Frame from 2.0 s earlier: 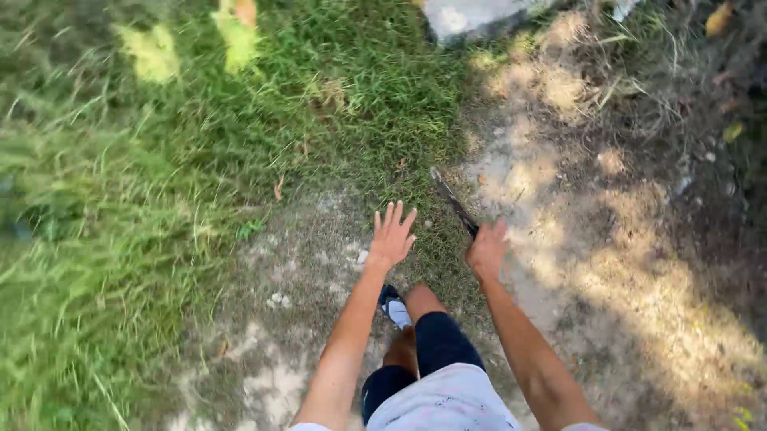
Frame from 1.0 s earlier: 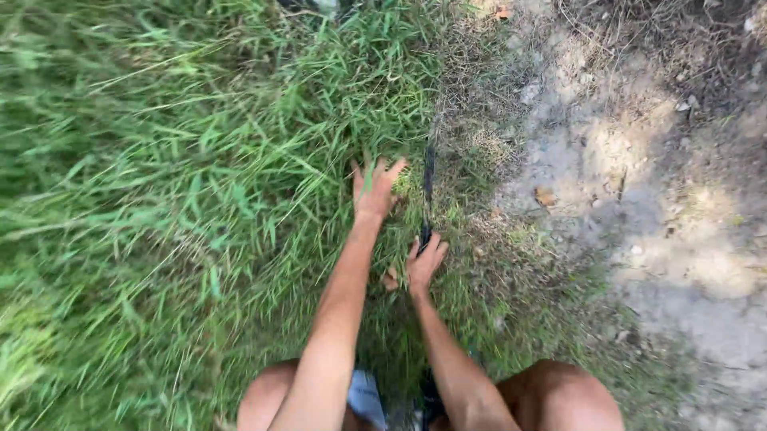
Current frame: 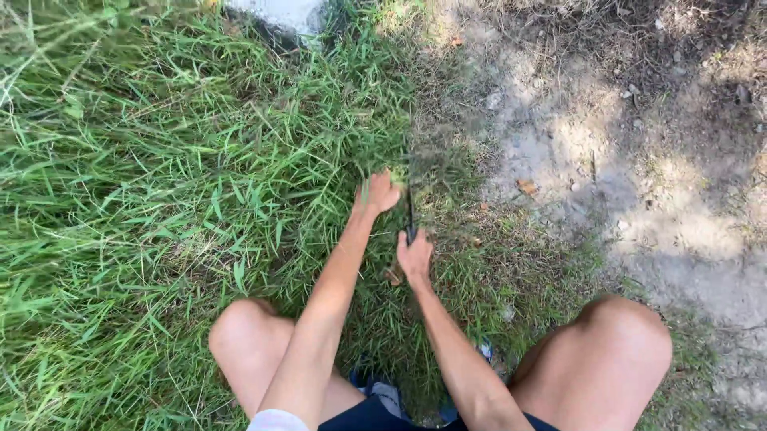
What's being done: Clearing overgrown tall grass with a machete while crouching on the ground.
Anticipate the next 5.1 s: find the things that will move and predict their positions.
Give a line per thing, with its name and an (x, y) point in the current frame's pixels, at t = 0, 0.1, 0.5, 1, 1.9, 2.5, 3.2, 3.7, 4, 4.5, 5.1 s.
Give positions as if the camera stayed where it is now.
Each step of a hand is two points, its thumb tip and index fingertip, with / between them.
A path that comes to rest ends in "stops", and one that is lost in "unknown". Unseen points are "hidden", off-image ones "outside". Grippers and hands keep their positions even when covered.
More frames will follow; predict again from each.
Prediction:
machete with black handle: (410, 206) (401, 212) (424, 200) (402, 230) (394, 227) (419, 208) (380, 221) (432, 198) (440, 200) (400, 196) (470, 166)
left hand: (398, 183)/(387, 179) (406, 187)/(384, 179) (386, 192)/(383, 194) (388, 187)/(381, 192) (384, 176)/(374, 185) (385, 173)/(374, 181) (342, 161)/(330, 162) (374, 179)/(396, 155) (367, 126)/(372, 117) (358, 130)/(362, 130) (367, 133)/(363, 123)
right hand: (403, 233)/(412, 233) (393, 236)/(406, 234) (413, 238)/(413, 246) (390, 255)/(392, 260) (392, 257)/(405, 257) (407, 245)/(414, 231) (373, 254)/(386, 241) (414, 228)/(422, 232) (428, 231)/(433, 232) (393, 227)/(394, 225) (439, 197)/(446, 193)

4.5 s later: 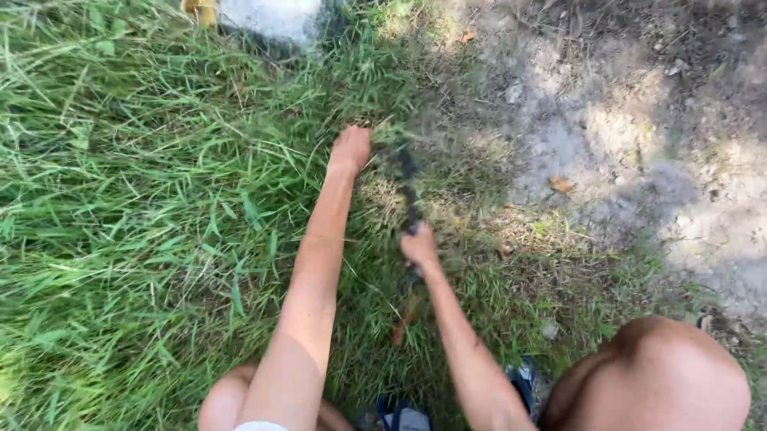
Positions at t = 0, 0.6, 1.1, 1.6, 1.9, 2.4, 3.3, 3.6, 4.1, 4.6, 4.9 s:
machete with black handle: (410, 201) (477, 166) (470, 168) (476, 147) (389, 188) (388, 204) (413, 172) (408, 187) (426, 199) (390, 201) (485, 142)
left hand: (363, 138)/(368, 138) (372, 141)/(368, 131) (366, 152)/(366, 140) (363, 155)/(358, 147) (362, 157)/(353, 155) (355, 158)/(338, 161) (339, 182)/(323, 181) (311, 183)/(297, 167) (351, 154)/(351, 139) (361, 153)/(361, 152) (345, 157)/(356, 141)
right hand: (404, 233)/(406, 231) (447, 200)/(454, 196) (444, 201)/(444, 204) (451, 185)/(455, 182) (386, 208)/(388, 202) (385, 232)/(384, 229) (399, 210)/(405, 217) (413, 221)/(419, 216) (424, 233)/(423, 232) (402, 221)/(407, 219) (438, 177)/(443, 181)

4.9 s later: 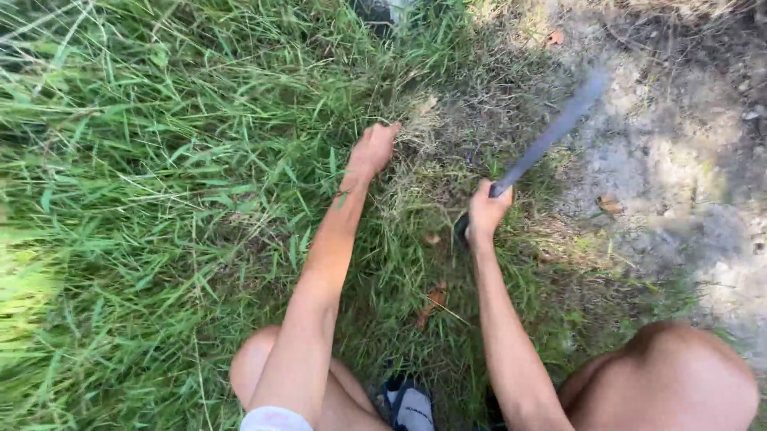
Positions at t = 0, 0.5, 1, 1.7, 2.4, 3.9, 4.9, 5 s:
machete with black handle: (531, 156) (536, 146) (529, 171) (455, 152) (445, 201) (498, 170) (433, 224) (466, 212)
left hand: (383, 141)/(396, 126) (371, 141)/(378, 119) (360, 144)/(364, 128) (314, 146)/(313, 142) (382, 175)/(378, 121) (340, 142)/(330, 145) (351, 164)/(346, 162) (356, 164)/(345, 167)
right hand: (474, 181)/(478, 185) (474, 172)/(482, 170) (476, 185)/(488, 185) (428, 183)/(433, 186) (433, 238)/(442, 234) (439, 195)/(443, 194) (415, 259)/(417, 260) (435, 241)/(438, 244)

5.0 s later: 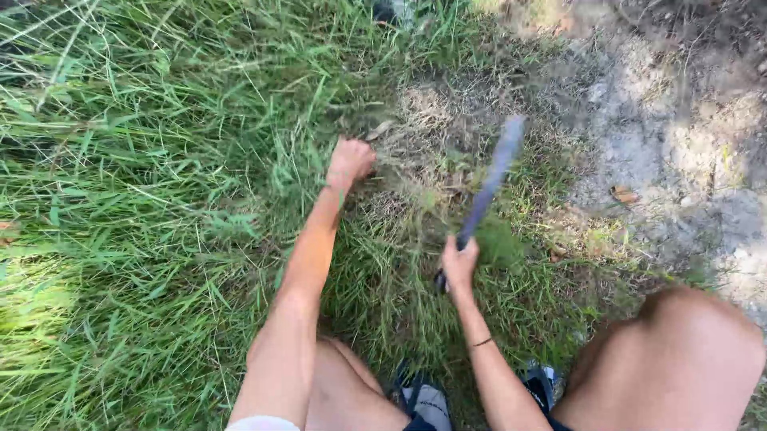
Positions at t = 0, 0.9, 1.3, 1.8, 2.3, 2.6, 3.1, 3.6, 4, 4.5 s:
machete with black handle: (482, 204) (415, 189) (401, 208) (405, 186) (415, 171) (378, 220) (387, 208) (476, 163) (471, 176) (476, 128)
left hand: (372, 158)/(362, 162) (368, 156)/(355, 151) (362, 138)/(350, 132) (351, 144)/(337, 145) (339, 145)/(321, 147) (328, 148)/(312, 152) (307, 148)/(300, 148) (420, 170)/(433, 116) (404, 79)/(412, 47) (402, 60)/(403, 60)
right hand: (450, 233)/(453, 236) (412, 229)/(417, 223) (392, 236)/(400, 227) (405, 219)/(412, 212) (415, 220)/(419, 208) (380, 243)/(384, 228) (385, 236)/(393, 222) (460, 208)/(471, 197) (455, 226)/(470, 211) (441, 163)/(453, 157)

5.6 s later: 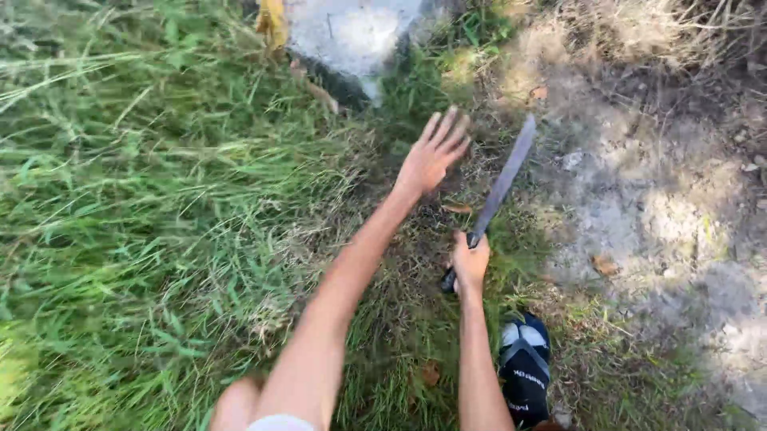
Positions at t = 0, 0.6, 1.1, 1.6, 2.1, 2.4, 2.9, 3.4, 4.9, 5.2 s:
machete with black handle: (493, 204) (493, 182) (494, 184) (407, 230) (413, 208) (436, 201) (370, 222) (395, 191) (365, 210) (356, 231)
clump of dry cut grass: hidden hidden hidden hidden hidden hidden (314, 238) (295, 238) (334, 237) (321, 248)
left hand: (442, 159)/(462, 135) (433, 149)/(424, 151) (427, 175)/(423, 180) (374, 186)/(364, 173) (345, 154)/(346, 152) (341, 173)/(345, 163) (305, 186)/(316, 175) (265, 199)/(280, 189) (311, 195)/(312, 194) (295, 211)/(293, 207)
right hand: (458, 232)/(464, 237) (464, 207)/(462, 210) (451, 218)/(458, 215) (399, 258)/(405, 248) (397, 250)/(412, 237) (400, 242)/(414, 233) (383, 251)/(382, 232) (372, 241)/(369, 234) (379, 239)/(386, 217) (377, 240)/(374, 236)

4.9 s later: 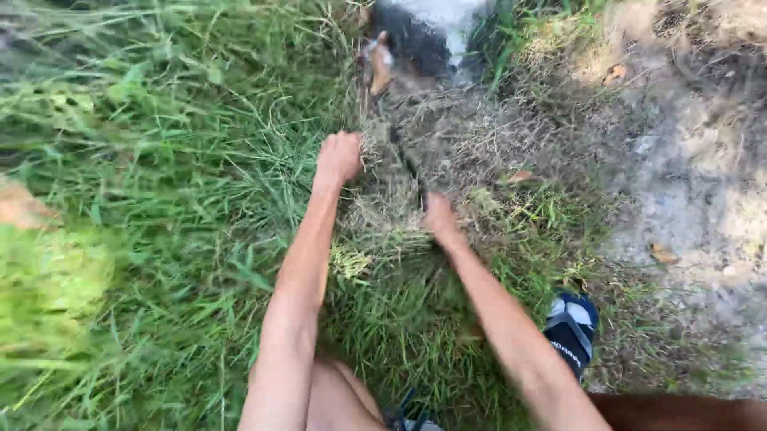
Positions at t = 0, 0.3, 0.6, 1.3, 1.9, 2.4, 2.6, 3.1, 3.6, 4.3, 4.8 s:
machete with black handle: (410, 168) (397, 189) (372, 173) (423, 180) (426, 218) (393, 234) (389, 238) (365, 243) (367, 244) (421, 215) (416, 198)
clump of dry cut grass: (374, 192) (361, 201) (344, 207) (290, 251) (320, 247) (294, 248) (292, 251) (263, 273) (233, 302) (256, 294) (256, 294)
left hand: (355, 144)/(356, 143) (338, 160)/(336, 154) (312, 180)/(319, 167) (260, 290)/(193, 240) (362, 217)/(353, 202) (323, 222)/(330, 207) (324, 222)/(327, 213) (280, 253)/(276, 242) (238, 287)/(237, 262) outside/(555, 369) (399, 241)/(392, 218)
right hand: (422, 200)/(431, 178) (419, 200)/(414, 196) (396, 197)/(394, 199) (430, 228)/(430, 222) (431, 260)/(439, 249) (411, 273)/(409, 257) (411, 254)/(411, 247) (387, 283)/(386, 264) (382, 283)/(383, 273) (425, 260)/(434, 251) (424, 249)/(435, 239)

